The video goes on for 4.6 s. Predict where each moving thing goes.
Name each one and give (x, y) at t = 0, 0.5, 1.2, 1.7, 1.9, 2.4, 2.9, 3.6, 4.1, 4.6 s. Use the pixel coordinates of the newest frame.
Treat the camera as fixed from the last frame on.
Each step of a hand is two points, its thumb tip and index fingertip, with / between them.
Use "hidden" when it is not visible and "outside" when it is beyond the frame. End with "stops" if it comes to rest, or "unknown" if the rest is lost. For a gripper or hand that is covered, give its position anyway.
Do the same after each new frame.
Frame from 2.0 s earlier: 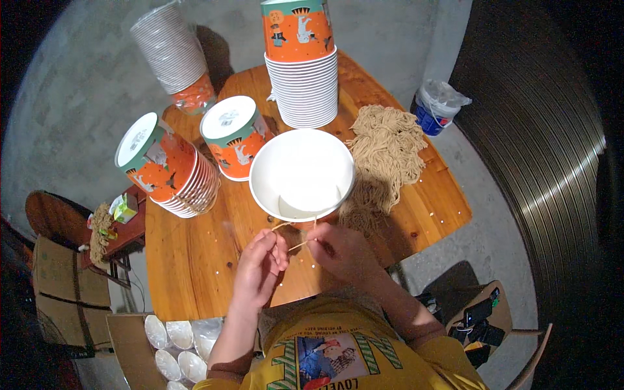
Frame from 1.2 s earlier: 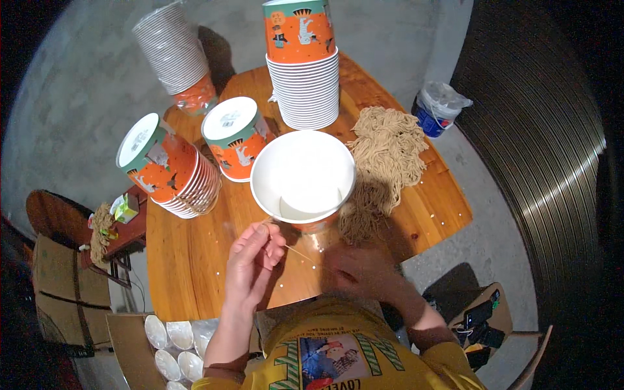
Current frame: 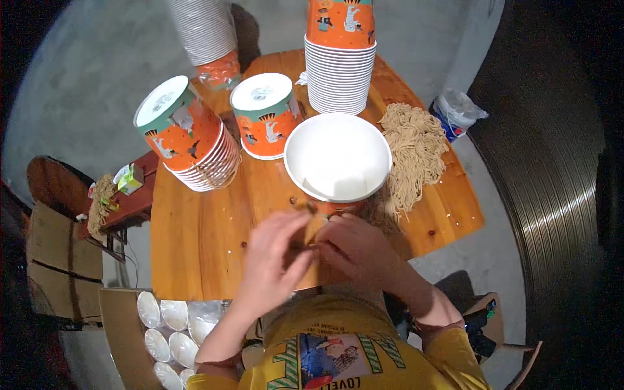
piece of tan twine: (314, 246) (302, 233) (333, 242) (358, 243) (355, 244) (337, 233) (332, 231) (318, 248) (321, 238) (323, 245)
left hand: (303, 249)/(300, 223) (275, 229)/(278, 230) (318, 254)/(324, 238) (349, 254)/(358, 243) (330, 257)/(336, 246) (278, 240)/(279, 238) (280, 237)/(276, 239) (310, 248)/(303, 251) (270, 225)/(271, 220) (314, 247)/(312, 247)
right hand: (323, 245)/(326, 238) (346, 228)/(341, 239) (344, 251)/(343, 240) (370, 254)/(366, 243) (378, 251)/(375, 243) (393, 232)/(390, 230) (393, 234)/(392, 230) (326, 244)/(324, 241) (328, 241)/(332, 246) (333, 244)/(337, 247)

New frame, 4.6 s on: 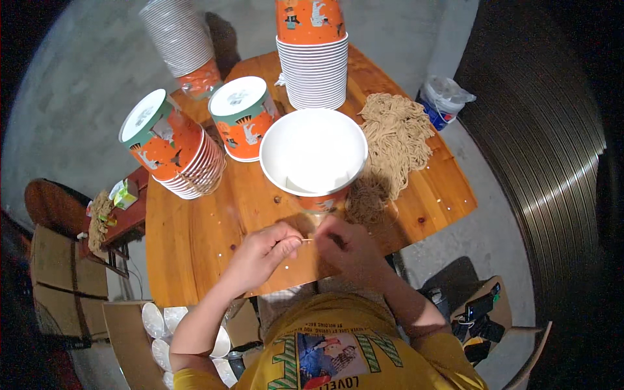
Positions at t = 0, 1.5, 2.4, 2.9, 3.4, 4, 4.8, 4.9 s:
piece of tan twine: (307, 240) (305, 232) (322, 222) (320, 223) (321, 226) (333, 198) (332, 194) (338, 190)
left hand: (298, 243)/(297, 243) (297, 233)/(291, 228) (307, 216)/(318, 201) (306, 218)/(318, 200) (323, 201)/(325, 200) (323, 186)/(317, 187) (335, 197)/(338, 183) (336, 199)/(337, 190)
right hand: (317, 239)/(321, 241) (312, 234)/(310, 234) (334, 215)/(338, 217) (329, 211)/(332, 213) (332, 211)/(335, 214) (353, 191)/(353, 188) (342, 174)/(338, 185) (347, 171)/(340, 182)

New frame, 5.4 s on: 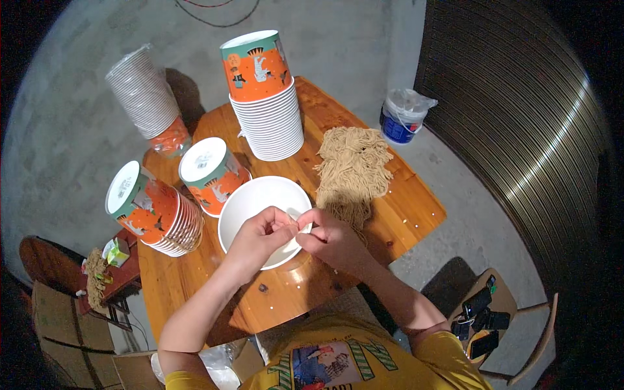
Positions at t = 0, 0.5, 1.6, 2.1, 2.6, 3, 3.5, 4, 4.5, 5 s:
piece of tan twine: (301, 230) (291, 231) (283, 234) (287, 231) (291, 225) (294, 229) (308, 227) (312, 223) (309, 231) (305, 236)
left hand: (295, 228)/(292, 230) (279, 231)/(283, 209) (264, 229)/(268, 202) (273, 231)/(277, 221) (292, 233)/(289, 234) (287, 216)/(290, 221) (304, 227)/(306, 227) (307, 227)/(311, 233) (306, 227)/(309, 231) (304, 228)/(310, 228)
right hand: (300, 231)/(300, 233) (300, 237)/(303, 239) (297, 237)/(299, 241) (298, 237)/(300, 240) (298, 236)/(301, 240) (303, 236)/(304, 232) (305, 219)/(299, 215) (316, 211)/(315, 207) (313, 233)/(321, 229) (314, 237)/(309, 240)

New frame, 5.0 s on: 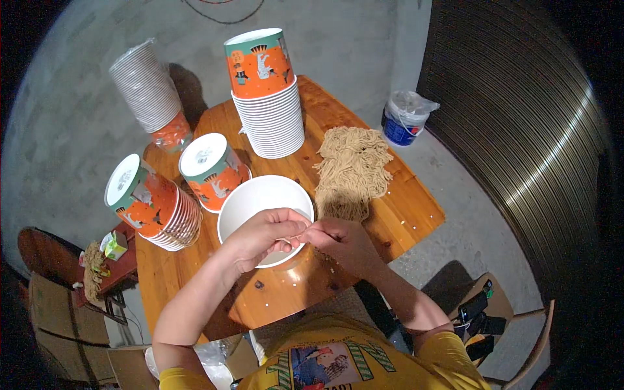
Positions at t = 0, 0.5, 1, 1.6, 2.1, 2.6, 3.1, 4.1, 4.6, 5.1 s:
left hand: (302, 225)/(308, 226) (303, 232)/(303, 221) (301, 237)/(303, 216) (296, 234)/(292, 230) (298, 234)/(291, 229) (304, 233)/(294, 218) (303, 231)/(294, 214) (304, 232)/(302, 214) (299, 230)/(297, 228) (294, 227)/(292, 225)
right hand: (311, 235)/(307, 238) (316, 223)/(314, 221) (309, 230)/(315, 227) (308, 235)/(313, 233) (306, 240)/(311, 239) (312, 227)/(316, 230) (314, 232)/(314, 222) (314, 235)/(318, 236) (314, 234)/(319, 237) (311, 242)/(316, 243)

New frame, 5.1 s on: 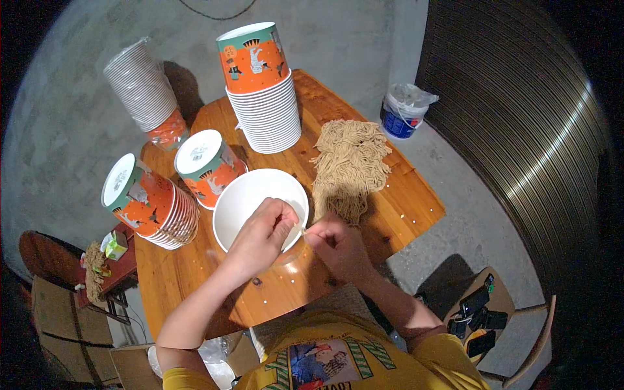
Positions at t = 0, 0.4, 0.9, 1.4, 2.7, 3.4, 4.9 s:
orange paper bucket with white interior: (260, 210) (260, 210) (254, 207) (255, 209) (270, 200) (259, 211) (235, 223)
piece of tan twine: (301, 230) (302, 235) (291, 242) (292, 248) (275, 273) (252, 282) (269, 188)
left hand: (291, 223)/(289, 221) (291, 222)/(289, 220) (281, 229)/(286, 221) (262, 267)/(262, 260) (273, 242)/(289, 243) (223, 243)/(232, 248) (215, 280)/(217, 258)
right hand: (308, 237)/(313, 239) (306, 245)/(310, 247) (294, 252)/(298, 259) (294, 286)/(286, 288) (277, 313)/(274, 307) (313, 325)/(311, 326) (299, 204)/(289, 205)

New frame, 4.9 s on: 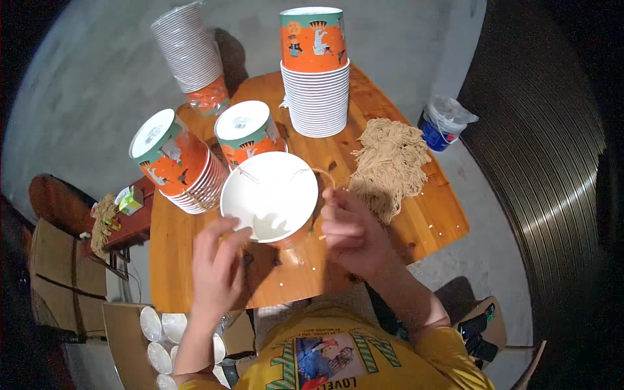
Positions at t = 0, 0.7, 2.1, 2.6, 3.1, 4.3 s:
orange paper bucket with white interior: (270, 199) (269, 199) (269, 199) (270, 197) (261, 195) (251, 198)
piece of tan twine: (315, 171) (324, 206) (314, 233) (310, 214) (285, 180) (277, 192)
left hand: (238, 253)/(246, 231) (323, 265)/(320, 268) (308, 266)/(302, 269) (279, 247)/(277, 230) (249, 215)/(256, 207) (253, 227)/(256, 219)
right hand: (341, 193)/(334, 191) (346, 216)/(333, 225) (320, 275)/(320, 266) (327, 259)/(331, 256) (301, 241)/(303, 235) (288, 242)/(290, 237)

